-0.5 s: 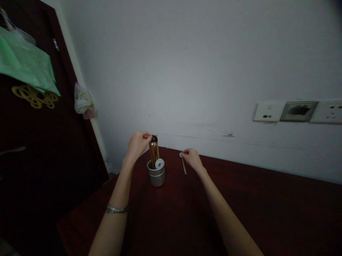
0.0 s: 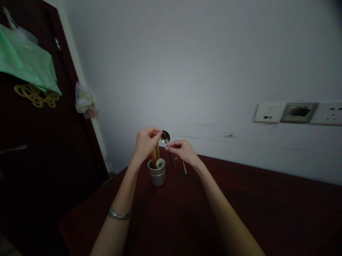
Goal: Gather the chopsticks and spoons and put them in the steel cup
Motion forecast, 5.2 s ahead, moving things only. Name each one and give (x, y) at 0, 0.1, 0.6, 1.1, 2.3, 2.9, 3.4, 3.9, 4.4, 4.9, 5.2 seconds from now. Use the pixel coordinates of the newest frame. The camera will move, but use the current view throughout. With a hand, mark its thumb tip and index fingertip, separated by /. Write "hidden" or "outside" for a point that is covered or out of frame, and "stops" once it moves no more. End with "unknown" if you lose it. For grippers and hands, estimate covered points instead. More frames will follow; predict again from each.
large steel spoon: (169, 149) (170, 150) (177, 173) stops
white ceramic soup spoon: (160, 164) (160, 164) (160, 164) (160, 164) (160, 153) (161, 139) (171, 144) (164, 156) stops
left hand: (162, 133)/(162, 133) (162, 134)/(163, 134) (159, 159)/(158, 160) (158, 160)/(158, 162) (158, 145)/(158, 147) (155, 132)/(156, 132) (148, 137)/(144, 130) (154, 145)/(155, 142) (155, 148)/(156, 146) (152, 144)/(153, 143) (146, 135)/(146, 132)
right hand: (165, 148)/(166, 149) (167, 148)/(167, 148) (175, 171)/(176, 171) (175, 175)/(177, 172) (169, 153)/(169, 153) (166, 148)/(165, 149) (173, 147)/(172, 150) (166, 155)/(168, 160) (171, 156)/(171, 161) (181, 159)/(182, 163) (185, 154)/(185, 158)

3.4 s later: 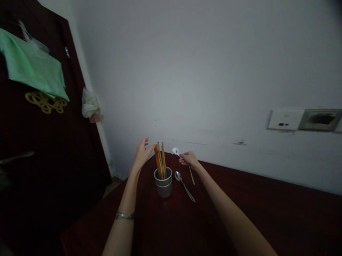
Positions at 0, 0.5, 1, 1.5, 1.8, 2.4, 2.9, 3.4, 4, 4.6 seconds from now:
white ceramic soup spoon: (177, 152) (170, 164) stops
reddish-brown wooden chopstick: hidden hidden hidden (155, 161) (154, 158) (183, 173) (165, 174) (116, 208) (118, 221) (121, 219)
reddish-brown wooden chopstick: hidden hidden hidden (157, 158) (155, 155) (171, 153) (172, 167) (165, 230) stops
left hand: (155, 145)/(150, 137) (161, 153)/(161, 149) (161, 156)/(162, 154) (158, 152)/(159, 150) (152, 143)/(152, 140) (166, 138)/(166, 129) (155, 135)/(157, 129) (133, 176)/(131, 176) (138, 194)/(137, 188) (156, 164)/(154, 160)
right hand: (180, 155)/(179, 158) (172, 163)/(174, 168) (177, 163)/(178, 169) (188, 168)/(190, 173) (194, 163)/(193, 167) (189, 157)/(183, 160) (174, 174)/(171, 175) (171, 235)/(167, 239) (171, 239)/(170, 237) (175, 207)/(175, 206)

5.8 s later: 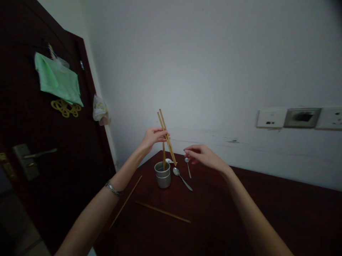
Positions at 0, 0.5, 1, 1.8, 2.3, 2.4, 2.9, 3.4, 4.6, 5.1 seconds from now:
light bamboo chopstick: (166, 139) (195, 160) (204, 192) (201, 196) stops
light bamboo chopstick: (168, 137) (197, 159) (209, 172) (203, 168) stops
light bamboo chopstick: (164, 156) (164, 156) (164, 156) (164, 156) (164, 156) (164, 156) (163, 156) (160, 150) (149, 148) (156, 158)
light bamboo chopstick: (165, 156) (165, 156) (165, 156) (165, 156) (165, 156) (165, 156) (164, 156) (162, 148) (185, 191) (176, 202)
left hand: (168, 132)/(168, 133) (195, 151)/(194, 153) (203, 182)/(204, 182) (202, 186)/(203, 188) (171, 139)/(170, 134) (165, 140)/(160, 135) (169, 154)/(167, 154) (164, 138)/(165, 140) (158, 146)/(158, 147) (163, 160)/(163, 160)
right hand: (186, 152)/(183, 153) (196, 159)/(196, 158) (209, 172)/(208, 172) (203, 169)/(203, 168) (211, 167)/(209, 168) (211, 168)/(209, 168) (211, 169)/(210, 170) (209, 159)/(207, 160) (193, 198)/(188, 197) (186, 209)/(181, 211)

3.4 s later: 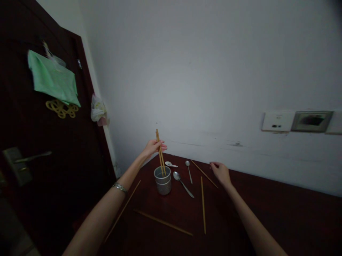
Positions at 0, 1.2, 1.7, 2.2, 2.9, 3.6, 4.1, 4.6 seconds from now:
steel cup: (163, 181) (163, 181) (163, 181) (163, 181) (163, 177) (161, 170) stops
light bamboo chopstick: (160, 154) (148, 151) (155, 162) (157, 163) (151, 167) stops
light bamboo chopstick: (161, 152) (187, 202) (177, 213) (173, 209) (168, 208) stops
left hand: (163, 141)/(164, 143) (157, 148)/(157, 150) (163, 163)/(163, 163) (165, 159)/(163, 161) (159, 166)/(161, 168) (161, 161)/(159, 163) (161, 151)/(159, 149) (226, 185)/(222, 170)
right hand: (212, 163)/(209, 164) (195, 209)/(190, 207) (187, 219)/(182, 222) (176, 212)/(176, 212) (201, 194)/(200, 201) (253, 201)/(250, 203) (273, 215)/(268, 214) unknown

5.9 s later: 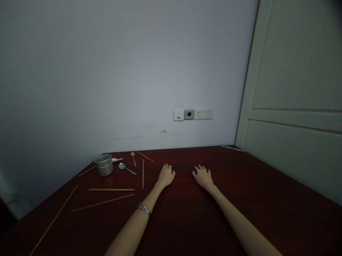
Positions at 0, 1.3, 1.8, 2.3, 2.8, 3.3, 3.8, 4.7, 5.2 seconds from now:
reddish-brown wooden chopstick: (55, 218) hidden (54, 223) (50, 223) (55, 198) (147, 163) (175, 167) (176, 171) (176, 171)
reddish-brown wooden chopstick: (103, 203) (103, 203) (106, 204) (107, 204) (132, 176) (159, 164) (179, 167) (178, 172) (177, 173)
left hand: (174, 171)/(171, 167) (108, 159)/(109, 160) (76, 196)/(67, 198) (78, 195)/(70, 197) (85, 171)/(86, 173) (150, 147)/(151, 149) (173, 151)/(174, 152) (174, 156)/(174, 157) (174, 157)/(175, 157)
right hand: (194, 171)/(195, 168) (122, 191)/(120, 193) (99, 209)/(102, 205) (103, 203)/(102, 206) (124, 174)/(122, 173) (156, 157)/(157, 155) (176, 160)/(177, 159) (175, 164)/(176, 163) (175, 164)/(175, 165)

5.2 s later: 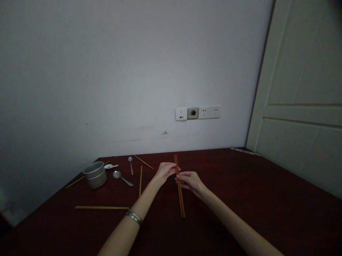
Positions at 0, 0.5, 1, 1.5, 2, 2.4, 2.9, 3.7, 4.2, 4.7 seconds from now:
reddish-brown wooden chopstick: (178, 186) (178, 187) (175, 193) (173, 195) (167, 202) (161, 212) (160, 215) stops
reddish-brown wooden chopstick: (181, 186) (180, 187) (177, 193) (175, 195) (169, 202) (164, 213) (162, 215) stops
left hand: (176, 165)/(177, 165) (176, 163)/(175, 167) (175, 168)/(170, 169) (171, 170)/(169, 176) (166, 176)/(164, 181) (164, 186)/(161, 189) (163, 190)/(161, 192) (164, 191)/(160, 194) (163, 194)/(161, 195) (161, 185)/(158, 190)
right hand: (177, 176)/(177, 176) (176, 177)/(176, 178) (172, 181)/(174, 183) (170, 184)/(171, 185) (164, 190)/(166, 191) (180, 175)/(181, 178) (184, 175)/(185, 176) stops

